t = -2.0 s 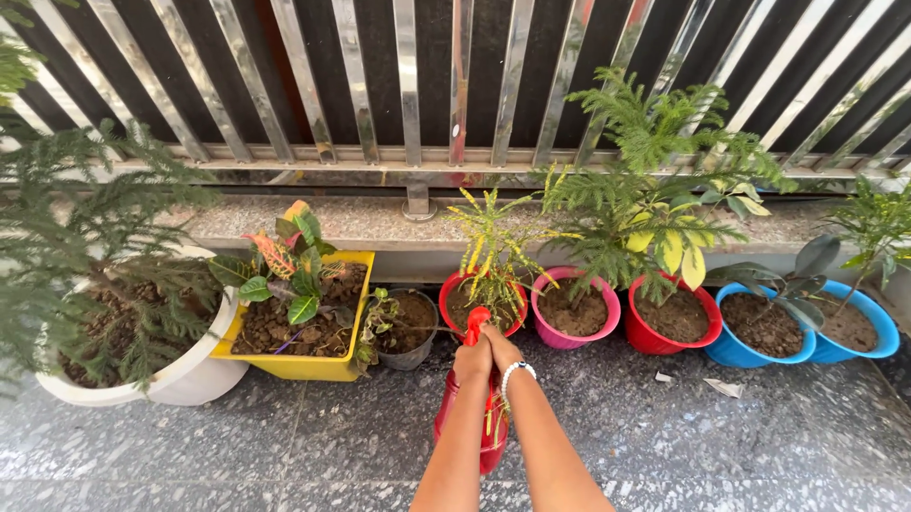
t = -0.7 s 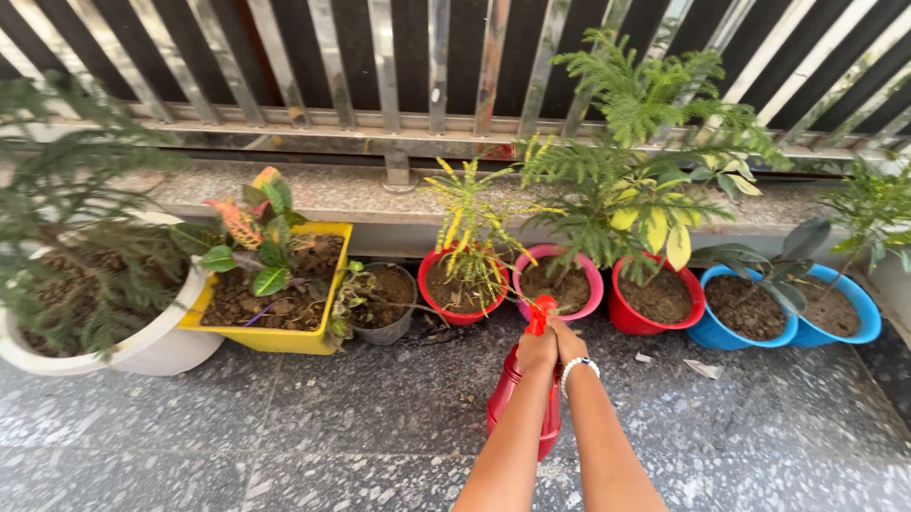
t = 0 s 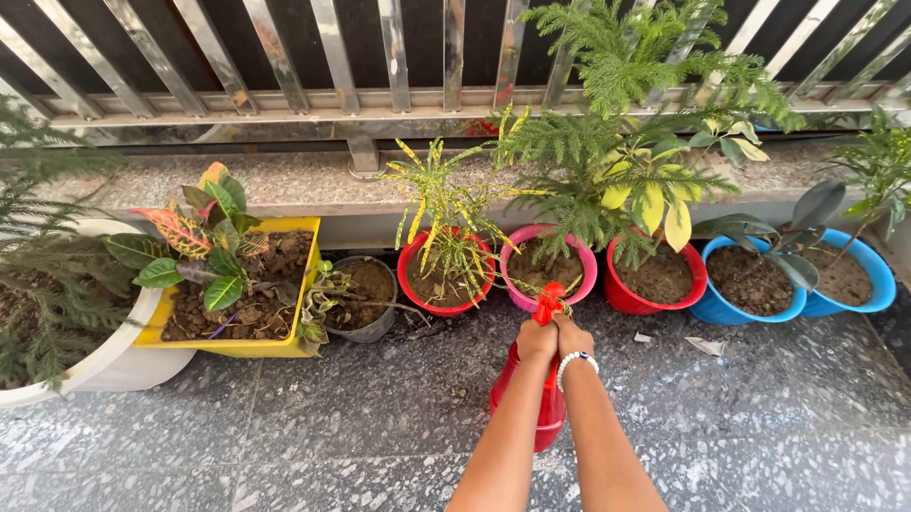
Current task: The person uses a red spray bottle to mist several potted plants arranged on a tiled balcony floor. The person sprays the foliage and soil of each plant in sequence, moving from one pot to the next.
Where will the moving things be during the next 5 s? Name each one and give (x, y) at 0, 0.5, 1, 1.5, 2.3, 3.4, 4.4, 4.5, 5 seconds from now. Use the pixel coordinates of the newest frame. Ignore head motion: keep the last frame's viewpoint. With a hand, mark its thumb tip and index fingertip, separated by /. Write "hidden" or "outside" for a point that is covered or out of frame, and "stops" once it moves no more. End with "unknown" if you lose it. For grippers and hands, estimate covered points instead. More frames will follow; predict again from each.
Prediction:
right hand: (556, 310)/(558, 329) (554, 294)/(567, 334) (553, 293)/(560, 331) (554, 293)/(561, 331) (553, 297)/(562, 330) (552, 302)/(568, 331) (553, 300)/(564, 326) (555, 299)/(567, 326) (569, 296)/(583, 331)

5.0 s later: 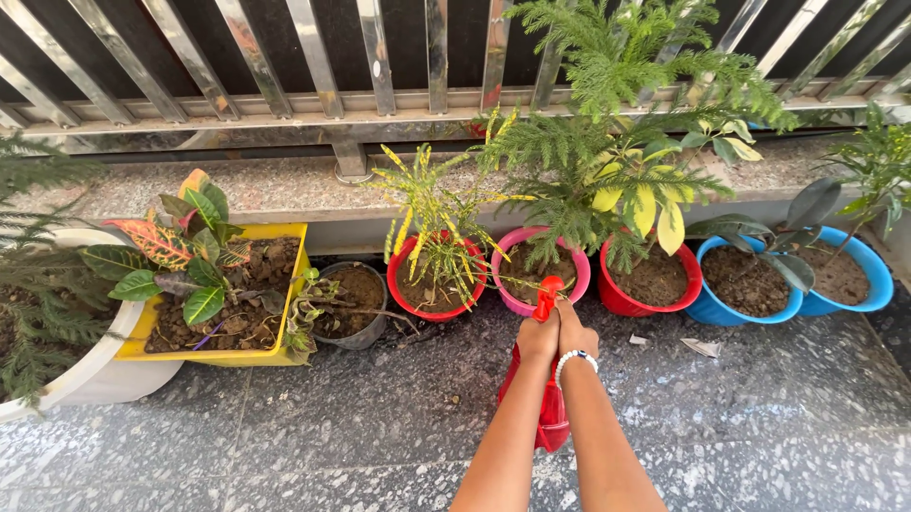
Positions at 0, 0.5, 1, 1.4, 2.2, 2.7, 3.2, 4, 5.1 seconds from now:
red spray bottle: (538, 373) (563, 374) (589, 373) (600, 373) (602, 366) (600, 368) (600, 368) (605, 370) (621, 362)
left hand: (555, 308)/(552, 319) (581, 301)/(578, 321) (653, 321)/(618, 327) (676, 361)/(636, 328) (671, 357)/(653, 322) (671, 354)/(651, 328) (673, 354)/(652, 331) (671, 354)/(649, 329) (686, 355)/(667, 330)
right hand: (561, 299)/(576, 334) (601, 305)/(589, 322) (642, 316)/(626, 326) (645, 319)/(632, 334) (654, 318)/(633, 331) (654, 318)/(635, 326) (655, 318)/(636, 328) (650, 316)/(636, 330) (673, 313)/(658, 331)

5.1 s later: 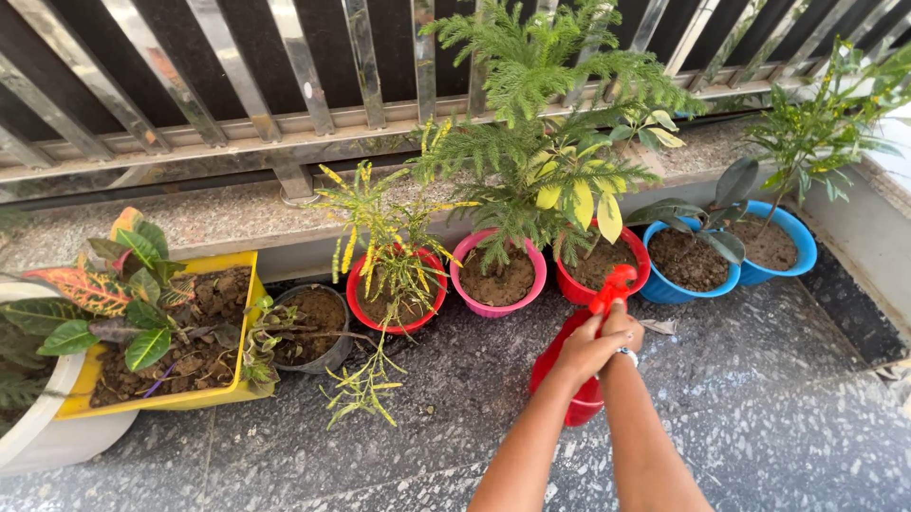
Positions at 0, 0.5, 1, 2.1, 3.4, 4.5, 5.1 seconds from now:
red spray bottle: (576, 351) (632, 336) (627, 335) (546, 357) (406, 409) (401, 403) (394, 405)
left hand: (629, 337)/(612, 315) (699, 372)/(648, 316) (697, 372)/(667, 322) (541, 323)/(506, 312) (402, 325)/(402, 327) (406, 339)/(394, 340) (399, 341)/(386, 345)
right hand: (619, 298)/(609, 317) (674, 287)/(653, 302) (675, 289)/(658, 302) (576, 278)/(565, 294) (406, 317)/(398, 328) (400, 321)/(400, 337) (397, 321)/(397, 344)

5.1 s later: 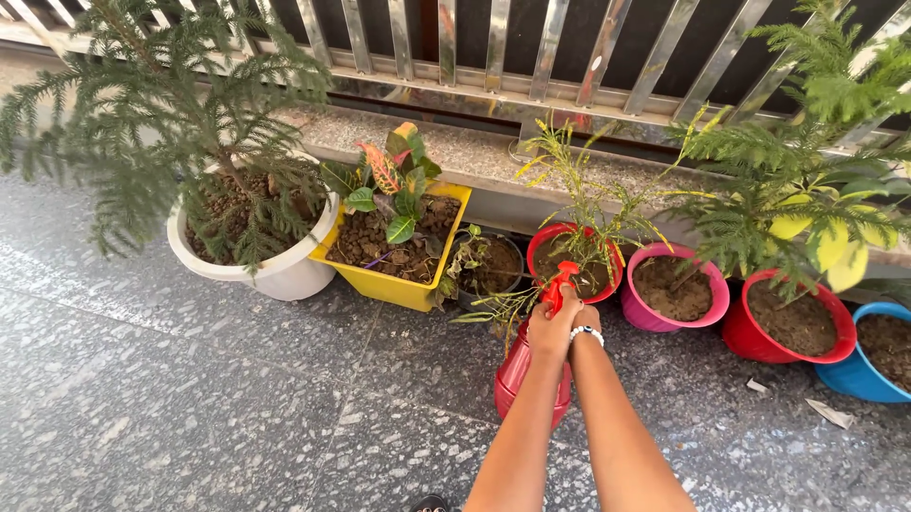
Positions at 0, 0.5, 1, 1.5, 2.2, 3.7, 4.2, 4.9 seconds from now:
red spray bottle: (539, 358) (538, 358) (537, 359) (533, 350) (535, 353) (543, 357) (587, 358) (527, 350)
left hand: (579, 302)/(553, 304) (578, 303)/(554, 304) (578, 304)/(550, 307) (569, 293)/(549, 307) (583, 306)/(557, 301) (584, 306)/(558, 308) (614, 288)/(611, 305) (521, 264)/(520, 288)
right hand: (566, 288)/(555, 309) (563, 290)/(554, 303) (564, 289)/(555, 302) (572, 284)/(556, 293) (571, 286)/(559, 297) (574, 291)/(560, 303) (620, 262)/(618, 286) (533, 255)/(536, 294)

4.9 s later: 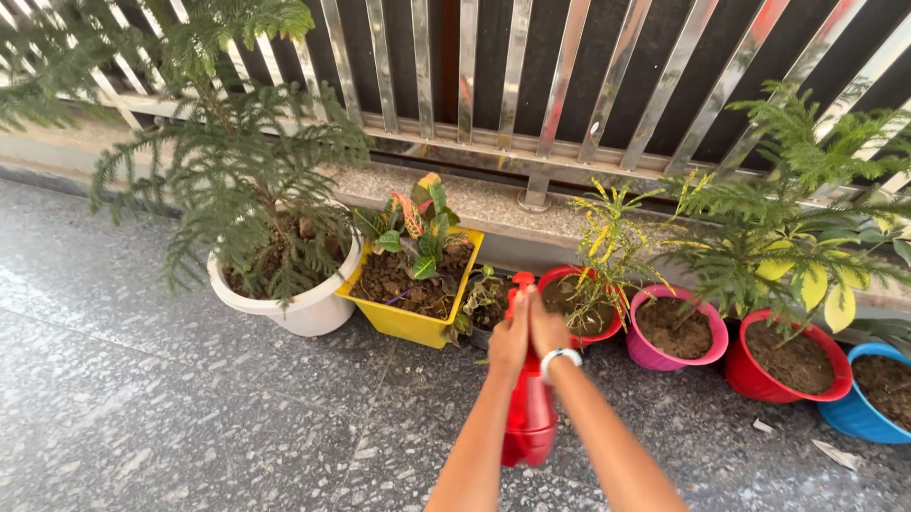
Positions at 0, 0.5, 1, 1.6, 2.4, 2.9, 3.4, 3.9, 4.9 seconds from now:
red spray bottle: (527, 381) (509, 392) (500, 386) stops
left hand: (520, 298)/(520, 322) (527, 327)/(520, 333) (521, 331)/(507, 333) (526, 327)/(508, 333) (527, 327)/(505, 336) stops
right hand: (531, 291)/(535, 328) (509, 328)/(503, 344) (502, 331)/(507, 336) (503, 346)/(508, 331) (503, 344)/(510, 328) (507, 328)/(506, 339) stops

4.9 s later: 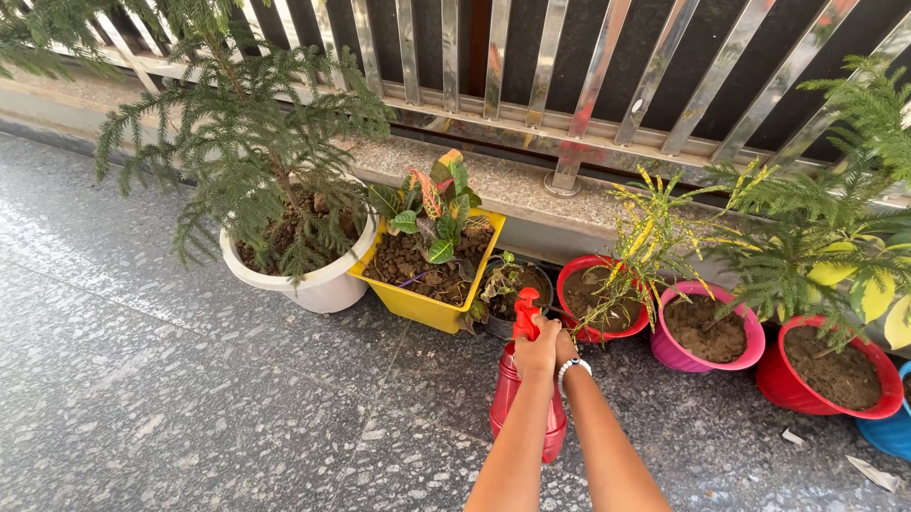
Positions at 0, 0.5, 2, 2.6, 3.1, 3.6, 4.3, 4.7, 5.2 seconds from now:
red spray bottle: (527, 384) (527, 382) (528, 381) (531, 380) (531, 380) (547, 373) (576, 388) (569, 380) (571, 373)
left hand: (557, 324)/(530, 332) (552, 319)/(532, 329) (560, 320)/(538, 330) (559, 320)/(541, 329) (564, 319)/(542, 332) (583, 307)/(560, 318) (624, 328)/(615, 328) (623, 326)/(608, 330) (621, 323)/(595, 328)
right hand: (538, 320)/(533, 330) (537, 316)/(532, 330) (549, 313)/(538, 333) (548, 314)/(538, 327) (552, 314)/(541, 330) (568, 298)/(555, 313) (602, 313)/(588, 313) stops

